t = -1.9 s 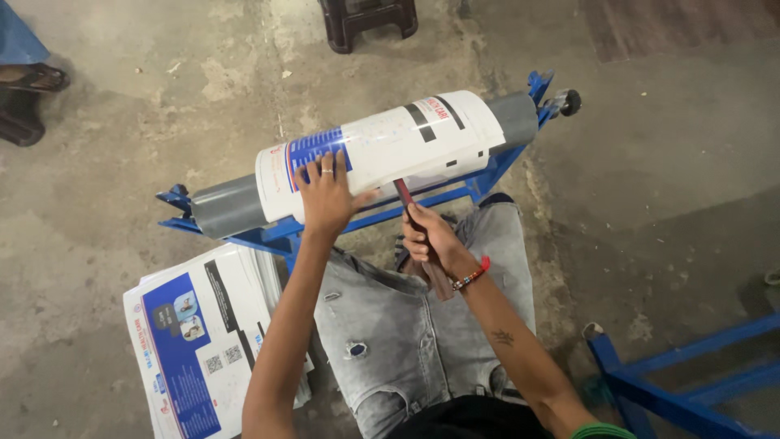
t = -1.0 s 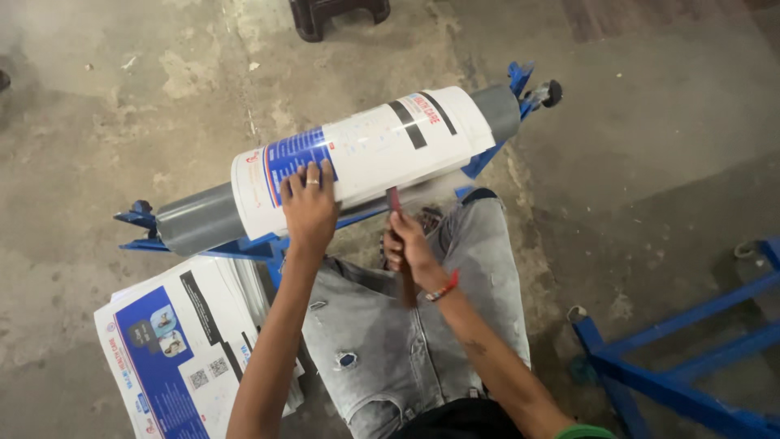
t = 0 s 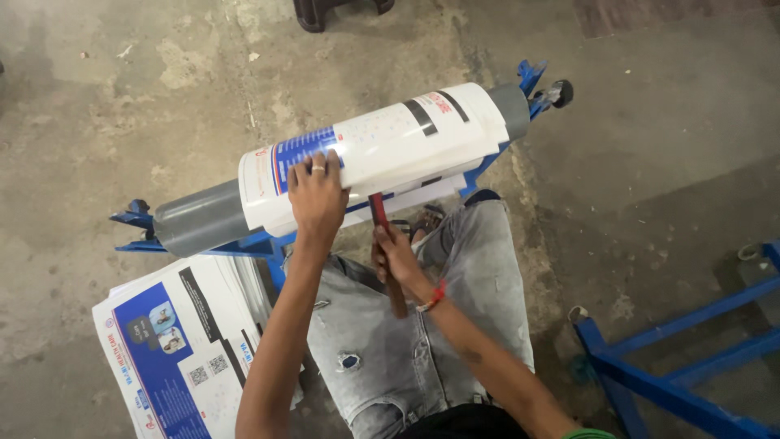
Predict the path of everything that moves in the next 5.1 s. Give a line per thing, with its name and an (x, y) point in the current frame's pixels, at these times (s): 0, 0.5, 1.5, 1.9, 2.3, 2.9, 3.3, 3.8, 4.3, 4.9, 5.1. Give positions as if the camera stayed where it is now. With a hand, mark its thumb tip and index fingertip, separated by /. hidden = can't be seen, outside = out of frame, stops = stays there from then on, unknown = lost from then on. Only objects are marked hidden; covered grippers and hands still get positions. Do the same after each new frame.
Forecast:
red-bladed knife with wooden handle: (389, 254) (412, 235) (420, 226) (435, 194) (430, 250) (453, 388) stops
bunch of glossy printed sheets: (369, 149) (369, 143) (375, 133) (369, 139) (377, 149) (365, 187) (364, 219) (376, 216) (368, 225) (317, 276) (297, 299)
gray roller wrapped in printed sheets: (344, 168) (349, 166) (352, 163) (346, 164) (346, 169) (340, 177) (338, 188) stops
left hand: (342, 181)/(332, 149) (338, 165)/(327, 138) (341, 158)/(331, 130) (339, 161)/(326, 133) (359, 208)/(330, 165) (347, 245)/(346, 216) (368, 347)/(360, 308) (259, 269)/(273, 278) (208, 367)/(266, 294) (233, 396)/(250, 379) (224, 391)/(249, 374)
right hand: (387, 222)/(384, 233) (407, 206)/(404, 223) (417, 199)/(414, 215) (434, 183)/(422, 193) (415, 212)/(416, 228) (494, 293)/(482, 298) (483, 220)/(475, 208) (491, 244)/(479, 238) (493, 233)/(482, 228) (380, 429)/outside (362, 262)/(362, 251)

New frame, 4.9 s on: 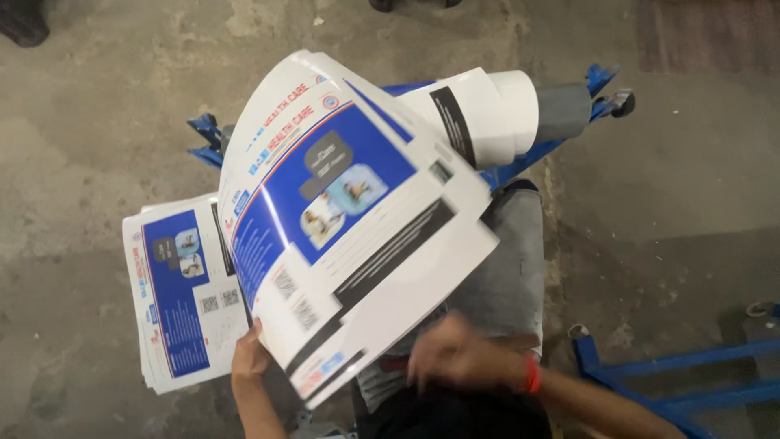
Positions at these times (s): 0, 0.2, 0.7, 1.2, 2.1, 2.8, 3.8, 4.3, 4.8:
bunch of glossy printed sheets: (353, 226) (330, 244) (327, 221) (341, 140) (406, 144) (424, 110) (531, 133) (465, 169) (455, 197)
left hand: (258, 317)/(274, 307) (250, 310)/(273, 303) (232, 315)/(241, 299) (364, 229)/(368, 200) (429, 231)/(416, 224) (395, 184)/(386, 164) (376, 114)/(374, 109) (320, 219)/(318, 203) (325, 230)/(316, 211)
right hand: (417, 350)/(422, 363) (420, 205)/(418, 197) (411, 188)/(404, 158) (466, 129)/(441, 108) (415, 128)/(380, 103) (517, 82)/(517, 76) (619, 209)/(617, 209) (620, 178)/(623, 159) (588, 219)/(586, 205)

